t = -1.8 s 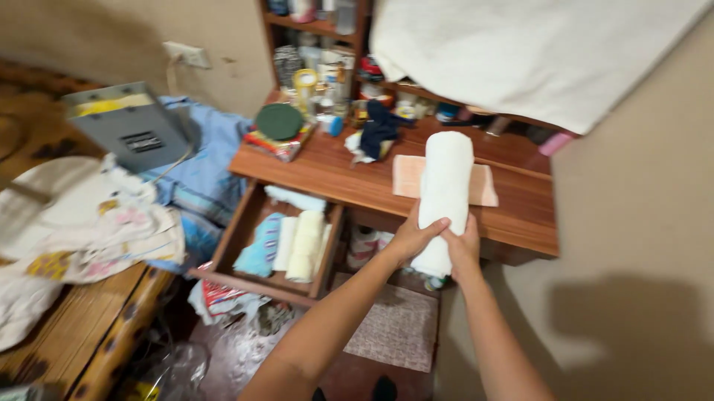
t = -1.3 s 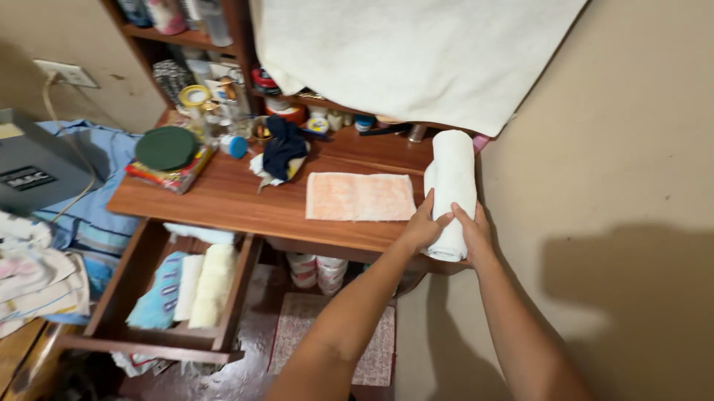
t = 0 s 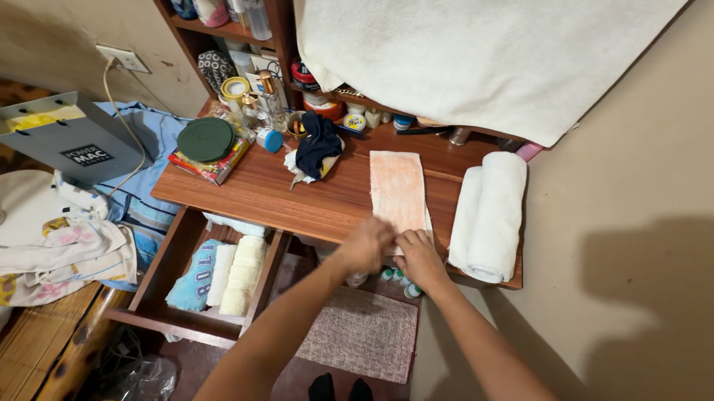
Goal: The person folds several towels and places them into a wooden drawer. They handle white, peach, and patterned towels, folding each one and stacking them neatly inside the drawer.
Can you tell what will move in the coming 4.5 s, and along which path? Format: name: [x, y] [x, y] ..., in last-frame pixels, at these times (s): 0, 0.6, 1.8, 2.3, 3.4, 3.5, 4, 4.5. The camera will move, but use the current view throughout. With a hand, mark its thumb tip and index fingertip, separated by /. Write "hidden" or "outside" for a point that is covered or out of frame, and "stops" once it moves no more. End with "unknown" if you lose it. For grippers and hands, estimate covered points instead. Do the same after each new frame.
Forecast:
peach towel: [399, 196] [392, 194] [392, 196] [398, 197] [399, 209] [399, 208] [392, 212] [393, 211]
left hand: [384, 252]/[393, 232] [379, 218]/[376, 218] [381, 235]/[384, 219] [381, 221]/[379, 208] [384, 226]/[382, 218] [382, 231]/[381, 221] [386, 224]/[382, 220] [378, 234]/[381, 217]
right hand: [395, 259]/[393, 241] [404, 228]/[407, 225] [403, 231]/[399, 228] [406, 223]/[413, 218] [401, 226]/[404, 226] [403, 222]/[406, 225] [403, 231]/[406, 223] [403, 217]/[406, 220]

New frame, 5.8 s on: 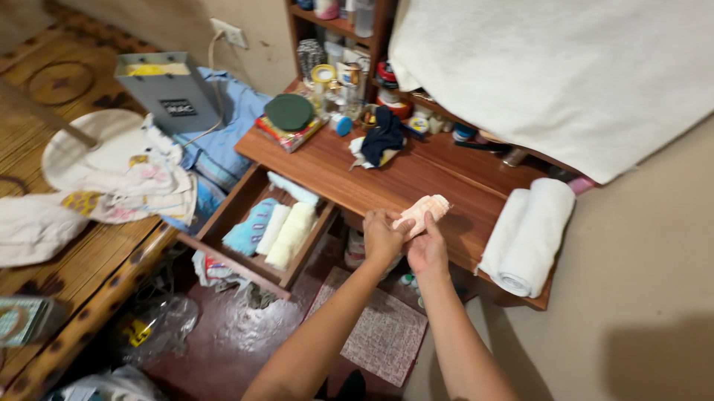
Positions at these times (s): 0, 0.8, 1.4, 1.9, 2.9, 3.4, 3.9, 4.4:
peach towel: [422, 214] [95, 216] [44, 165] [129, 194] [111, 193] [106, 204] [100, 199] [100, 199]
rolled pale yellow towel: [290, 235] [290, 235] [290, 233] [284, 229] [269, 199] [269, 199] [269, 199] [258, 198]
small rolled white towel: [273, 229] [273, 229] [273, 229] [273, 229] [273, 229] [273, 229] [250, 213] [238, 212]
left hand: [411, 222]/[396, 217] [284, 248]/[277, 220] [223, 213]/[215, 194] [249, 233]/[237, 228] [255, 242]/[234, 247] [265, 242]/[230, 249] [259, 244]/[242, 222] [255, 230]/[253, 208]
right hand: [429, 215]/[418, 208] [297, 223]/[305, 211] [283, 230]/[305, 222] [274, 236]/[296, 218] [264, 233]/[261, 222] [271, 244]/[263, 227] [269, 234]/[265, 215] [280, 223]/[277, 198]

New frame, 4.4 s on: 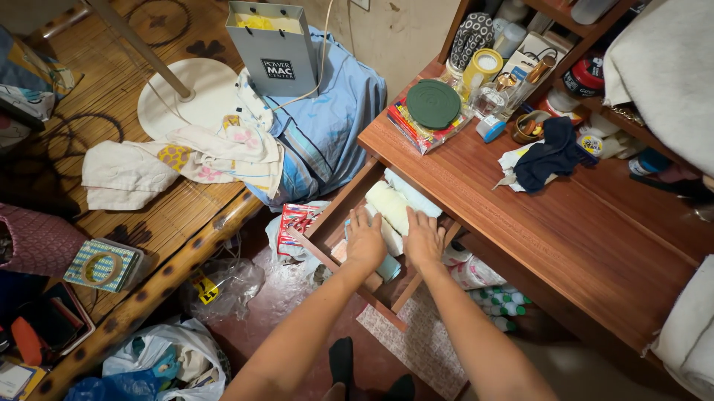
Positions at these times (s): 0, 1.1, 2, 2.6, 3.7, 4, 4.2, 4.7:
rolled pale yellow towel: [392, 207] [391, 211] [413, 217] [413, 217] [410, 222] [411, 222] [407, 224] [398, 223]
blue towel with purple letters: [377, 254] [380, 245] [393, 257] stops
wooden drawer: [378, 237] [378, 237] [388, 223] [380, 239] stops
left hand: [377, 240]/[376, 213] [376, 251]/[376, 226] [381, 259]/[350, 235] [369, 278]/[338, 251] [389, 202]/[384, 185] [396, 183]/[385, 169] [395, 189]/[391, 173] [365, 217]/[354, 203]
right hand: [406, 238]/[407, 209] [394, 212]/[405, 196] [411, 251]/[410, 241] [492, 266]/[492, 255] [410, 257]/[414, 237] [412, 254]/[416, 235] [412, 253]/[415, 234] [414, 261]/[410, 244]

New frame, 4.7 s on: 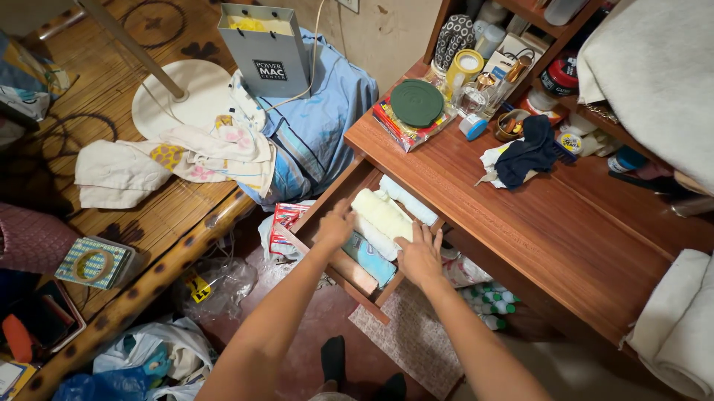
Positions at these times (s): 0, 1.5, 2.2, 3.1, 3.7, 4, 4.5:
rolled pale yellow towel: [383, 217] [374, 200] [368, 199] hidden hidden hidden hidden
blue towel with purple letters: [368, 257] [355, 239] [338, 234] stops
wooden drawer: [365, 235] [365, 235] [365, 235] [390, 206] [402, 197] [404, 191] [406, 193]
left hand: [354, 214]/[344, 200] [348, 256]/[352, 256] [332, 252]/[319, 224] [379, 213]/[344, 211] [392, 190]/[377, 188] [400, 194]/[396, 187] [404, 199]/[399, 202]
right hand: [401, 255]/[397, 239] [389, 208]/[410, 195] [382, 225]/[395, 206] [418, 250]/[432, 242] [439, 245]/[444, 243] [437, 244]/[440, 237] [436, 232]/[441, 223]

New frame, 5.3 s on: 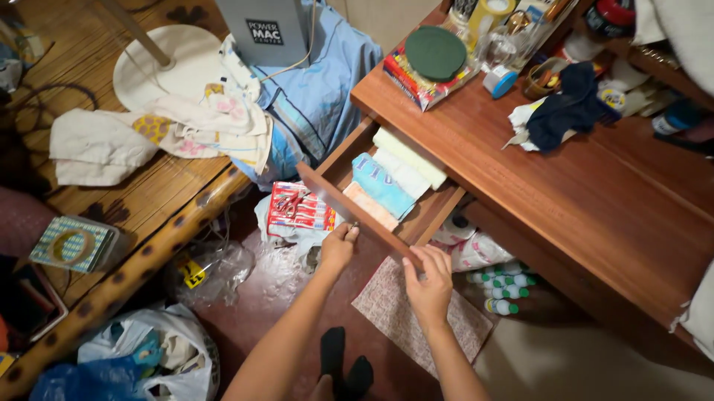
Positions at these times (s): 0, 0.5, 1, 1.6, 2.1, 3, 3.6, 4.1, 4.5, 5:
peach towel: [370, 207] [370, 207] [345, 231] [350, 234] stops
rolled pale yellow towel: [409, 157] [409, 157] [409, 157] [409, 157] [381, 172] [359, 164] stops
small rolled white towel: [400, 174] [400, 174] [400, 174] [359, 193] [367, 195] stops
rolled pale blue towel: [409, 159] [409, 159] [409, 159] [409, 159] [409, 159] [413, 156] [414, 160] [403, 158] [405, 158] [391, 151]
wooden drawer: [386, 187] [373, 200] stops
left hand: [356, 229]/[356, 238] [330, 258]/[330, 264] [325, 216]/[330, 208] [359, 206]/[366, 198] [368, 175]/[385, 165] [398, 154]/[389, 133] [384, 152]/[384, 141] [376, 153]/[370, 149] [371, 162]/[372, 157] [333, 230]/[337, 226]
right hand: [407, 258]/[413, 249] [370, 237]/[375, 223] [354, 242]/[355, 228] [375, 222]/[380, 204] [401, 198]/[409, 176] [417, 192]/[424, 174] [403, 203]/[409, 182] [392, 201]/[403, 182] [396, 204]/[406, 180] [395, 170]/[417, 145]

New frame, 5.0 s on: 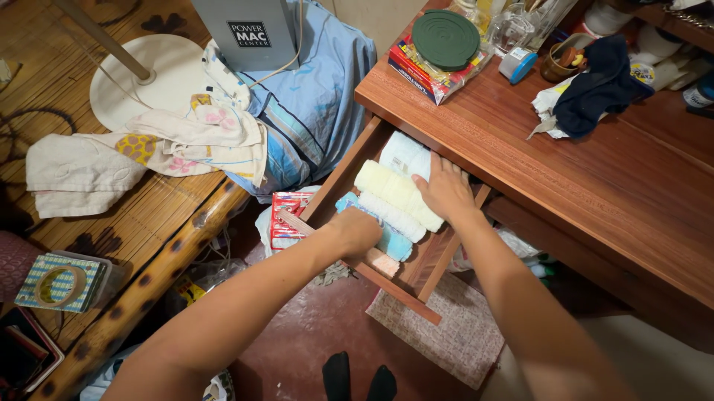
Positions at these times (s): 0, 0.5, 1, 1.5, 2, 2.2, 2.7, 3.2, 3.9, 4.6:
peach towel: [374, 257] [382, 172] [439, 172] [448, 170] [429, 156] [429, 156] [429, 156] [429, 156] [429, 156] hidden
small rolled white towel: [392, 216] [392, 216] [392, 216] [392, 216] [392, 216] [392, 216] [392, 216] [377, 230] [380, 235] [380, 235]
blue towel with purple letters: [383, 234] [383, 234] [383, 234] [383, 234] [383, 234] [383, 234] [383, 234] [383, 234] [356, 247] [394, 203]
rolled pale blue towel: [408, 158] [410, 189] [404, 193] [411, 194] [416, 181] [416, 174] [419, 176] [419, 176] [419, 176] hidden
wooden drawer: [389, 213] [389, 213] [389, 213] [389, 213] [389, 213] [389, 213] [389, 213] [389, 213] [391, 219] [415, 190]
left hand: [352, 250]/[355, 245] [367, 170]/[373, 169] [414, 167]/[434, 153] [430, 158]/[428, 148] [395, 184]/[412, 153] [394, 177]/[410, 145] [383, 209]/[389, 177] [363, 237]/[374, 217] [369, 282]/[361, 253] [402, 235]/[389, 198]
right hand: [414, 179]/[435, 149] [412, 204]/[419, 167] [405, 206]/[418, 178] [418, 194]/[429, 177] [429, 200]/[434, 169] [429, 195]/[436, 162] [415, 229]/[419, 194] [392, 250]/[393, 227] [377, 274]/[379, 261] [423, 249]/[428, 234]

